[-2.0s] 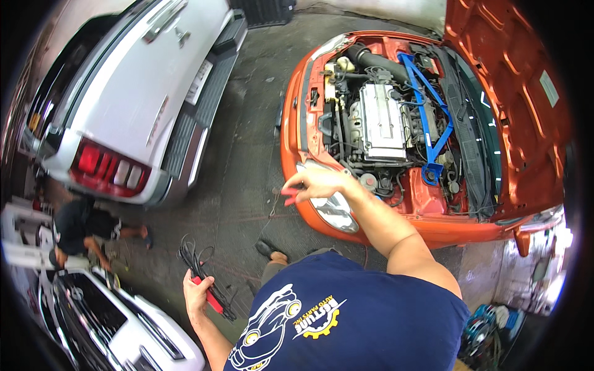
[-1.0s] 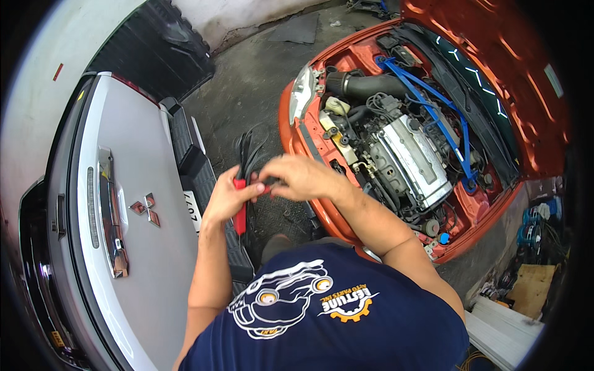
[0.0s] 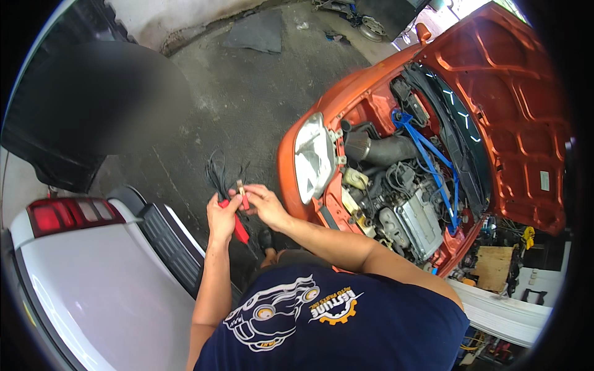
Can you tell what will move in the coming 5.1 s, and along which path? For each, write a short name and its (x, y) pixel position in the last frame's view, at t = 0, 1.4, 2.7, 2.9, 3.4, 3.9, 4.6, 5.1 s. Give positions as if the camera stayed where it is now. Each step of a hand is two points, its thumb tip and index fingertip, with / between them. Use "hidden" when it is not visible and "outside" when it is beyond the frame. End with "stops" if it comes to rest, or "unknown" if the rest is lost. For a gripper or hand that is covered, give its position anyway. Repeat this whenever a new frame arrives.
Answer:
red circuit tester with black cable and clips: (235, 221) outside (373, 30) (372, 32) (367, 35) (367, 35) stops
left hand: (239, 195)/(233, 193) (346, 7)/(353, 8) (398, 26)/(399, 27) stops
right hand: (247, 193)/(241, 188) (374, 22)/(364, 20) (411, 106)/(415, 114) (412, 107)/(414, 114) (416, 137)/(419, 145) (418, 137)/(421, 142) (423, 133)/(428, 142) (423, 132)/(429, 141)

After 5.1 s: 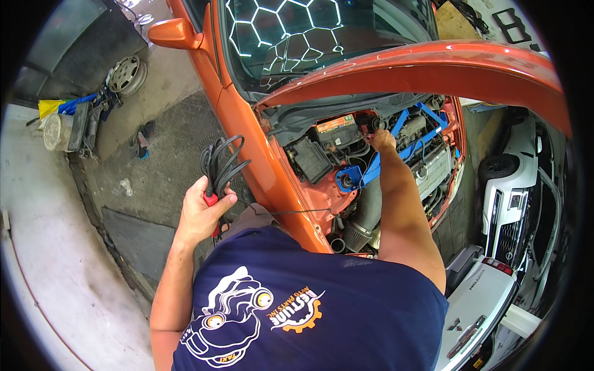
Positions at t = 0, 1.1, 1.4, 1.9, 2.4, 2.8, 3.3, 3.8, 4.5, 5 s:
red circuit tester with black cable and clips: (213, 208) (227, 197) (325, 203) (345, 234) (332, 242) (342, 235) (344, 231) (320, 217) (316, 187) (326, 186)
black plastic fuse box cover: (309, 159) (309, 159) (309, 159) (309, 159) (309, 159) (310, 159) (313, 150) (311, 98) (300, 101) (300, 101)
left hand: (233, 198)/(225, 185) (251, 185)/(247, 168) (335, 208)/(332, 186) (365, 234)/(367, 222) (340, 236)/(338, 225) (303, 170)/(306, 166) (304, 170)/(307, 168) (313, 114)/(317, 106) (275, 151)/(290, 136) (278, 150)/(297, 139)
right hand: (366, 140)/(377, 134) (328, 147)/(335, 155) (287, 227)/(302, 207) (339, 235)/(340, 226) (326, 236)/(325, 230) (336, 227)/(336, 225) (338, 224)/(331, 226) (311, 214)/(315, 206) (308, 178)/(316, 173) (315, 175)/(322, 173)

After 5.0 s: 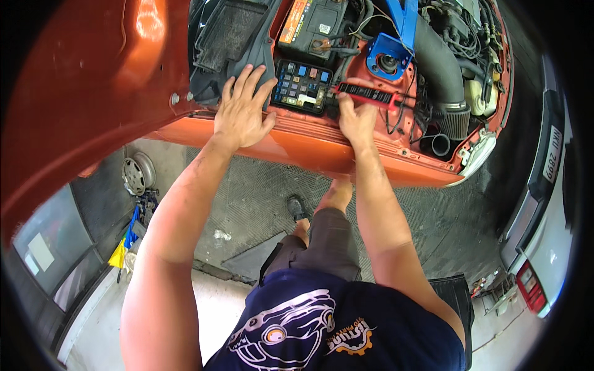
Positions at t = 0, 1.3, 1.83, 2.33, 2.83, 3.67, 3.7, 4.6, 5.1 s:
red circuit tester with black cable and clips: (368, 95) (366, 89) (367, 89) (365, 87) (366, 77) (361, 80) (362, 79) (359, 81) (357, 80)
right hand: (341, 93)/(348, 82) (343, 90)/(346, 78) (341, 91)/(347, 79) (337, 90)/(344, 78) (339, 85)/(339, 77) (331, 88)/(333, 80) (332, 87)/(334, 79) (325, 88)/(328, 80) (325, 88)/(327, 82)

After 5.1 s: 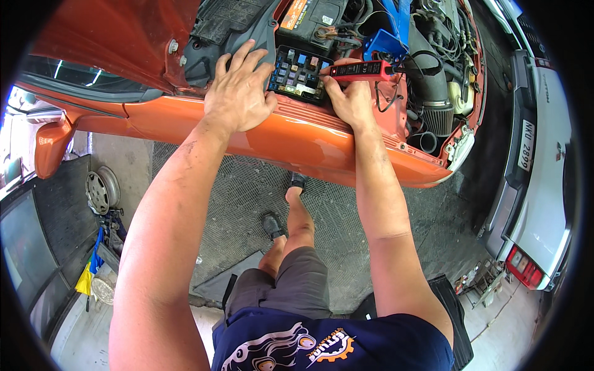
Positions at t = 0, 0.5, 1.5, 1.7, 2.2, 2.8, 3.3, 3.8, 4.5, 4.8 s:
red circuit tester with black cable and clips: (359, 70) (358, 71) (319, 48) (320, 49) (321, 47) (322, 47) (319, 47) stops
right hand: (326, 78)/(327, 73) (329, 79)/(334, 67) (293, 61)/(296, 51) (293, 60)/(297, 48) (295, 60)/(300, 47) (295, 62)/(300, 48) (291, 62)/(296, 52) (294, 65)/(298, 50) (290, 64)/(295, 53) (291, 65)/(295, 55)

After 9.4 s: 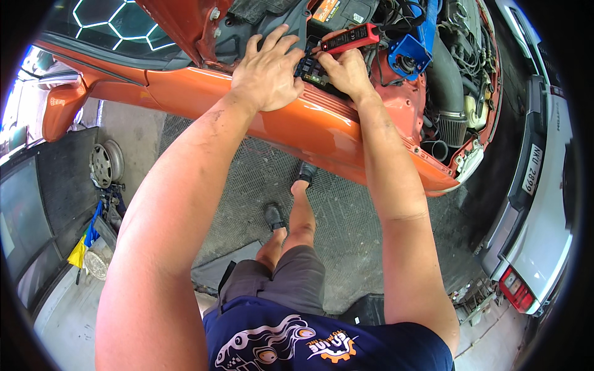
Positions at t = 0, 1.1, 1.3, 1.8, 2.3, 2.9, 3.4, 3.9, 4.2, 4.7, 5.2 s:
red circuit tester with black cable and clips: (349, 39) (349, 42) (348, 42) (343, 39) (349, 41) (342, 40) (342, 44) (341, 46) (339, 47) (337, 47) (334, 48)
right hand: (319, 57)/(320, 49) (318, 56)/(319, 47) (319, 59)/(321, 48) (315, 60)/(317, 52) (318, 58)/(319, 48) (314, 60)/(314, 52) (314, 62)/(314, 54) (314, 63)/(315, 54) (312, 66)/(315, 51) (313, 66)/(315, 52) (310, 69)/(312, 54)

